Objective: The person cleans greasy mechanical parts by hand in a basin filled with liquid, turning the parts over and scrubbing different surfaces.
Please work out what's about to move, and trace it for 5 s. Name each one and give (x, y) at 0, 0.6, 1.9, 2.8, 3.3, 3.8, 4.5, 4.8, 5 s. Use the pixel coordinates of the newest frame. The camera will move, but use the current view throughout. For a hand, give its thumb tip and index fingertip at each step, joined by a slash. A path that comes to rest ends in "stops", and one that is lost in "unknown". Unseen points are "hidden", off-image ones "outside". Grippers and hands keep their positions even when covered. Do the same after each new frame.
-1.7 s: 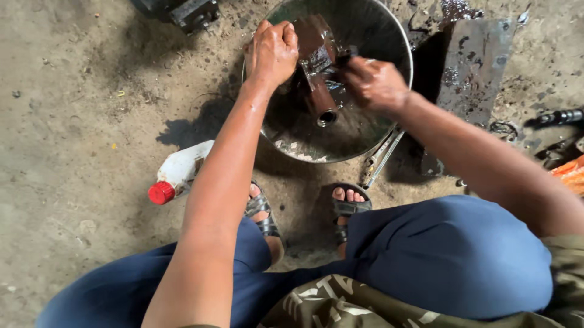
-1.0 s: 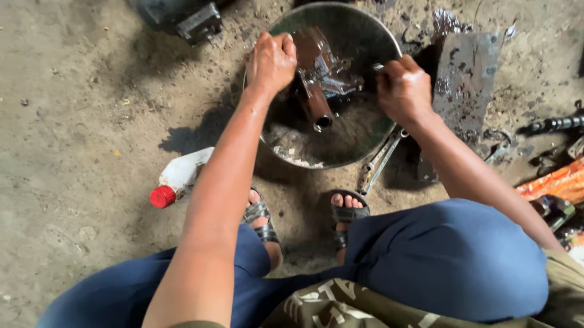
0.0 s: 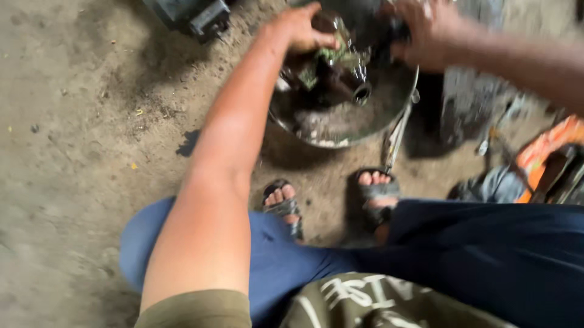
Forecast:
brown metal housing with tube: (327, 64) (285, 46) (289, 46) (290, 47) (290, 51) (290, 47) (295, 47) (297, 49) (298, 52)
small black scrubbing rag: (398, 32) (315, 26) (341, 87) hidden hidden hidden hidden hidden hidden
flat saw blade with yellow tip: (511, 162) (511, 162) (467, 169) (373, 86) (366, 85) (358, 90) (372, 74) (341, 68) (338, 69)
left hand: (338, 49)/(319, 5) (292, 28)/outside (297, 27)/outside (294, 29)/outside (294, 36)/outside (291, 33)/outside (301, 28)/outside (301, 34)/outside (301, 38)/outside
right hand: (391, 50)/(384, 22) (315, 32)/(324, 16) (453, 99)/(460, 95) (336, 83)/(332, 67) (307, 79)/(332, 86) (331, 86)/(327, 79) (324, 54)/(330, 47) (323, 54)/(331, 53) (318, 58)/(327, 53)

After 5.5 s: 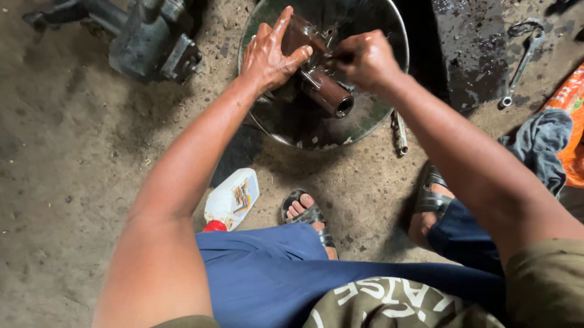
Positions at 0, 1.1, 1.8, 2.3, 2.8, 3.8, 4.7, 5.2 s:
brown metal housing with tube: (310, 67) (329, 70) (328, 67) (319, 70) (315, 66) (313, 63) (312, 65) (313, 70)
flat saw blade with yellow tip: hidden (359, 100) (389, 101) hidden hidden (399, 63) (385, 55) hidden
left hand: (308, 54)/(285, 6) (335, 60)/(309, 11) (332, 55)/(308, 5) (326, 40)/(307, 3) (318, 37)/outside (302, 42)/(322, 22) (314, 34)/outside (311, 44)/outside
right hand: (339, 67)/(343, 58) (346, 58)/(355, 56) (348, 66)/(350, 62) (335, 68)/(332, 60) (328, 64)/(317, 52) (327, 62)/(313, 55) (325, 64)/(318, 56) (323, 66)/(319, 58)

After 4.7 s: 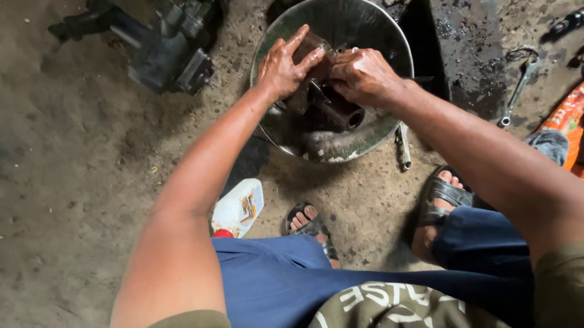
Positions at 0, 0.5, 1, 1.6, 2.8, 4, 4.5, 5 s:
brown metal housing with tube: (318, 84) (319, 89) (316, 87) (320, 87) (333, 91) (324, 85) stops
flat saw blade with yellow tip: (388, 78) hidden hidden (376, 84) (377, 93) (366, 85) (361, 85) (359, 84)
left hand: (322, 56)/(306, 23) (319, 66)/(308, 25) (320, 58)/(305, 24) (318, 61)/(307, 29) (341, 56)/(330, 34) (328, 75)/(315, 27) (327, 77)/(314, 27) (326, 80)/(314, 30)
right hand: (332, 83)/(325, 75) (329, 85)/(326, 78) (330, 87)/(328, 81) (349, 62)/(351, 57) (364, 63)/(369, 54) (344, 57)/(343, 54) (342, 49)/(345, 47) (338, 53)/(339, 52)

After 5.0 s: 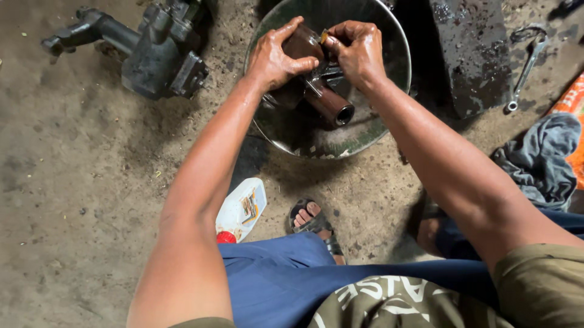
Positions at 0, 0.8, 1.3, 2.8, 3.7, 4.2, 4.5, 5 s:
brown metal housing with tube: (310, 75) (320, 83) (320, 79) (313, 75) (313, 75) (314, 83) (315, 88) (316, 79)
flat saw blade with yellow tip: (349, 68) hidden hidden hidden hidden hidden hidden (373, 87)
left hand: (315, 67)/(300, 15) (327, 71)/(309, 20) (324, 67)/(306, 15) (318, 66)/(299, 19) (319, 65)/(298, 16) (317, 71)/(299, 27) (319, 77)/(303, 29) (320, 71)/(303, 20)
right hand: (325, 38)/(327, 36) (333, 10)/(336, 12) (332, 42)/(337, 44) (331, 46)/(334, 39) (327, 36)/(334, 35) (336, 49)/(342, 52) (339, 48)/(345, 48) (344, 50)/(348, 48)

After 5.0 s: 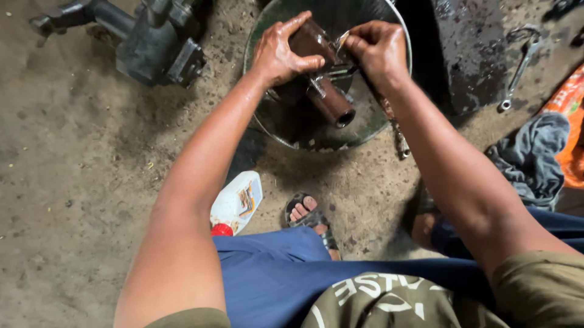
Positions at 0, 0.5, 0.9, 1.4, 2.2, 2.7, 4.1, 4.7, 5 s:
brown metal housing with tube: (316, 73) (319, 73) (318, 79) (319, 86) (319, 89) (313, 74) (304, 65) (309, 76) (310, 71)
small black scrubbing rag: hidden hidden hidden hidden hidden hidden (352, 56) (306, 33) (332, 48)
flat saw blade with yellow tip: (372, 84) (367, 98) (349, 101) (356, 101) (366, 96) (494, 62) (472, 57) stops
left hand: (320, 65)/(305, 12) (321, 68)/(308, 11) (324, 71)/(311, 15) (327, 81)/(320, 26) (325, 84)/(311, 27) (321, 61)/(299, 15) (307, 59)/(288, 6) (314, 68)/(293, 24) (317, 59)/(289, 13)
right hand: (346, 45)/(349, 43) (344, 55)/(345, 49) (343, 53)/(345, 50) (338, 42)/(344, 41) (334, 42)/(347, 39) (451, 12)/(458, 17) (351, 66)/(350, 50) (303, 9)/outside (325, 45)/(327, 36)

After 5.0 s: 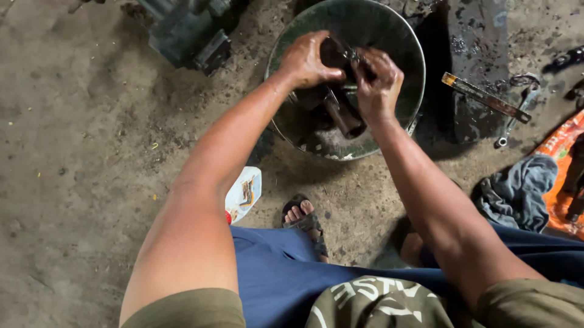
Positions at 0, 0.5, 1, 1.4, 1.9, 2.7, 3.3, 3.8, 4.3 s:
small black scrubbing rag: (361, 66) (362, 72) (363, 65) (362, 74) (385, 94) (364, 62) (379, 73) (367, 85) (353, 56)
left hand: (342, 74)/(323, 27) (337, 74)/(318, 29) (337, 77)/(317, 33) (337, 81)/(319, 33) (339, 43)/(315, 22) (343, 43)/(318, 27) (334, 41)/(305, 29) (326, 50)/(301, 36) (331, 44)/(304, 35)
right hand: (355, 62)/(359, 54) (359, 62)/(364, 54) (360, 60)/(368, 53) (360, 61)/(366, 55) (371, 87)/(384, 75) (355, 75)/(362, 55) (374, 83)/(377, 71) (351, 113)/(345, 90) (343, 70)/(344, 57)

